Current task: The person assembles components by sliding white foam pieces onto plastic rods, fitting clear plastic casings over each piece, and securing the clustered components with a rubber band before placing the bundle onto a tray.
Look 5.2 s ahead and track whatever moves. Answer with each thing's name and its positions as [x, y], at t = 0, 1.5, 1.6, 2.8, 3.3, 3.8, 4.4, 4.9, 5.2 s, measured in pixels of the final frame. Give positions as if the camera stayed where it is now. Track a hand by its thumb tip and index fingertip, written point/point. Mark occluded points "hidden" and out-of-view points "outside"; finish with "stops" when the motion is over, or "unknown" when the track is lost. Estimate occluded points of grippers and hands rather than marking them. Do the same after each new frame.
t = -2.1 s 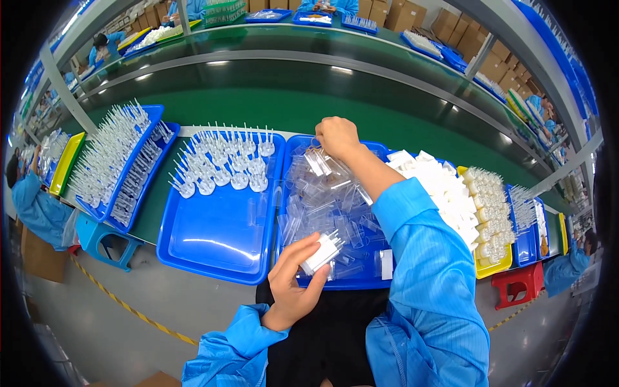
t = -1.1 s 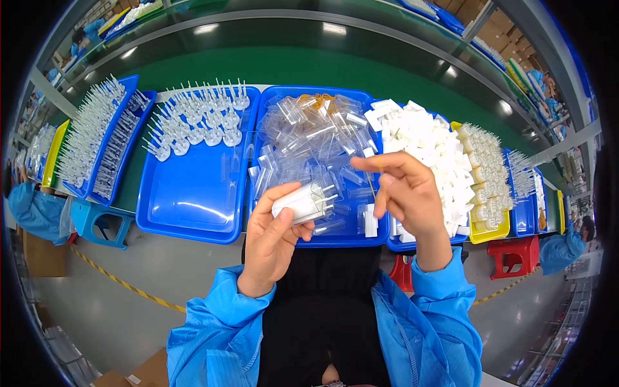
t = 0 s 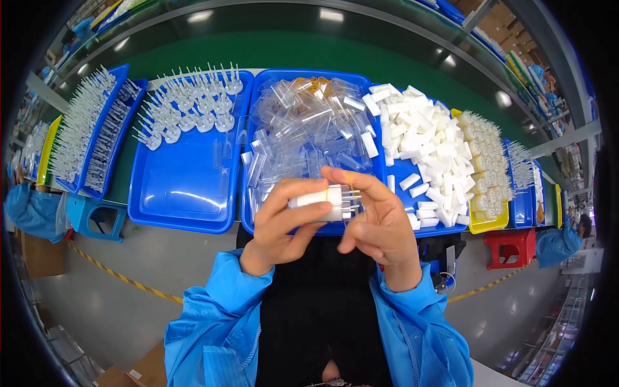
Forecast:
assembled cluster of cased white foam pieces: [321, 204] [502, 216] hidden hidden hidden hidden hidden hidden hidden
round plastic base with white rods: hidden hidden hidden [191, 158] [325, 197] [345, 208] [340, 205] [339, 209] [336, 210]
white foam wedge: hidden hidden hidden [412, 174] [417, 174] [388, 201] [371, 201] [354, 211] [346, 216]
left hand: [327, 220]/[329, 202] [187, 188]/[193, 171] [171, 177]/[171, 162] [176, 170]/[178, 161] [306, 209]/[306, 197] [336, 223]/[338, 213] [330, 216]/[331, 206] [334, 227]/[338, 199] [330, 230]/[340, 200]
right hand: [349, 229]/[337, 173] [507, 212]/[510, 216] [497, 205]/[499, 203] [413, 180]/[417, 170] [408, 185]/[417, 180] [389, 196]/[390, 172] [382, 204]/[389, 189] [361, 214]/[369, 198] [365, 212]/[368, 193]

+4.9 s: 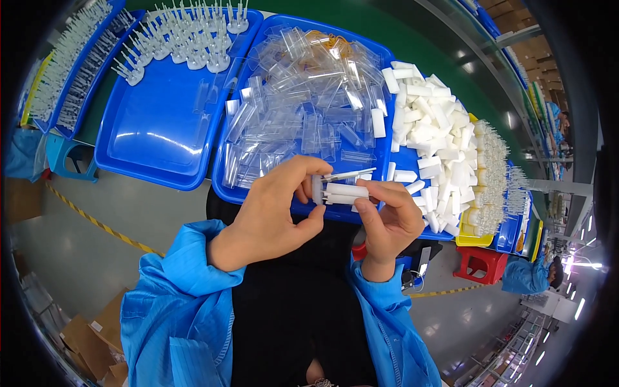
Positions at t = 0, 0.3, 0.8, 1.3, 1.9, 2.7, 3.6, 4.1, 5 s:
white foam wedge: [346, 193] [336, 197] [330, 193] [339, 197] [341, 201] [348, 202] [336, 205] [335, 194] [339, 201]
white foam wedge: hidden hidden hidden [391, 184] [374, 190] [356, 190] [348, 197] [338, 176] [339, 188]
white foam wedge: hidden hidden hidden hidden hidden hidden hidden [432, 162] [370, 190]
left hand: [318, 206]/[330, 176] [313, 209]/[333, 177] [309, 199]/[317, 183] [316, 189]/[319, 180] [318, 192]/[328, 183] [324, 202]/[339, 172] [319, 201]/[324, 189] [313, 189]/[318, 179] [321, 194]/[326, 184]
right hand: [353, 199]/[367, 183] [359, 197]/[367, 177] [366, 198]/[371, 182] [403, 181]/[407, 171] [386, 196]/[399, 189] [368, 200]/[381, 186] [430, 174]/[438, 161] [435, 171]/[433, 158] [383, 194]/[394, 179]

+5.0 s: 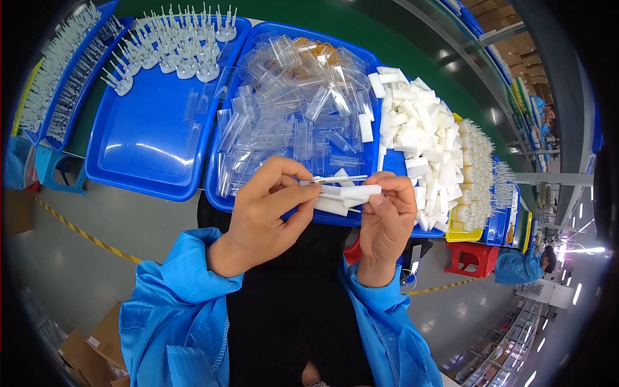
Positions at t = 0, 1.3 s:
round plastic base with white rods: [324, 192] [318, 204]
white foam wedge: [331, 206] [318, 218]
white foam wedge: [361, 193] [333, 203]
left hand: [313, 200]/[318, 191] [297, 196]/[309, 195]
right hand: [373, 197]/[384, 182] [346, 221]/[355, 206]

